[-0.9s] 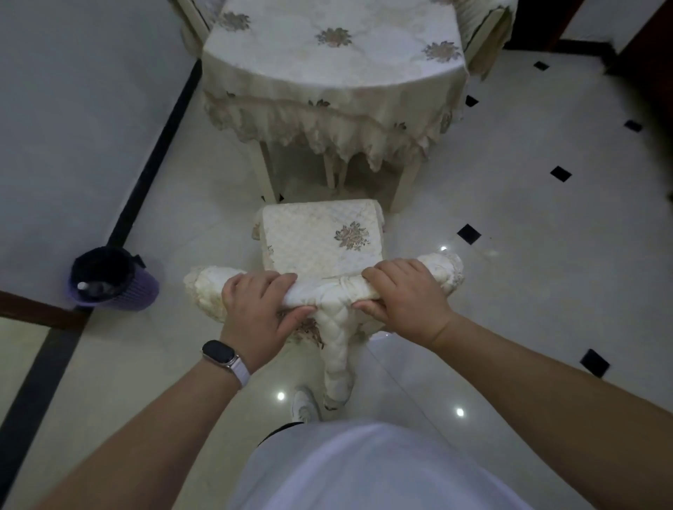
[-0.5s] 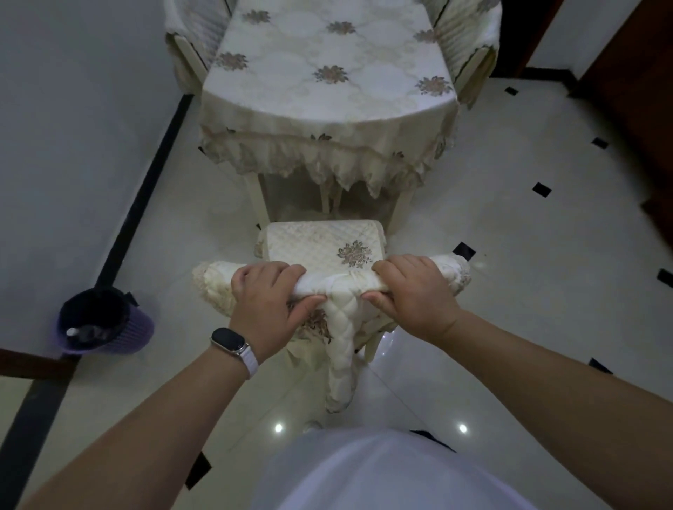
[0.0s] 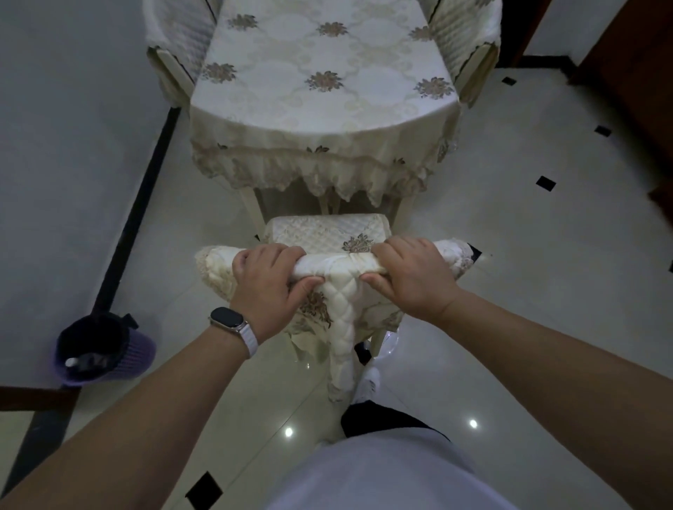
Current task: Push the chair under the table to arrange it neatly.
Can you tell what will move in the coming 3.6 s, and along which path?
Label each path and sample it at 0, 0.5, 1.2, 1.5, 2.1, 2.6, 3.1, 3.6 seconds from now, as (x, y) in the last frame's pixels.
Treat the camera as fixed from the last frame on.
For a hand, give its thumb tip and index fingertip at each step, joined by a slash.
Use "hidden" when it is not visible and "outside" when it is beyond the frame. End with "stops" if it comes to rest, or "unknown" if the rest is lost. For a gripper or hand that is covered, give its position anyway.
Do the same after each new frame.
chair with cream quilted cover: (336, 284) (349, 208) (333, 192) (328, 194) (336, 188) (334, 190) (338, 188) (338, 202)
left hand: (319, 270)/(302, 259) (331, 184)/(311, 187) (308, 172)/(297, 168) (304, 178)/(294, 172) (314, 163)/(306, 168) (313, 171)/(304, 173) (320, 172)/(310, 172) (322, 191)/(315, 186)
right hand: (364, 268)/(380, 252) (372, 184)/(390, 184) (353, 174)/(371, 173) (350, 173)/(369, 175) (360, 163)/(377, 166) (354, 170)/(369, 169) (358, 175)/(371, 170) (359, 192)/(370, 186)

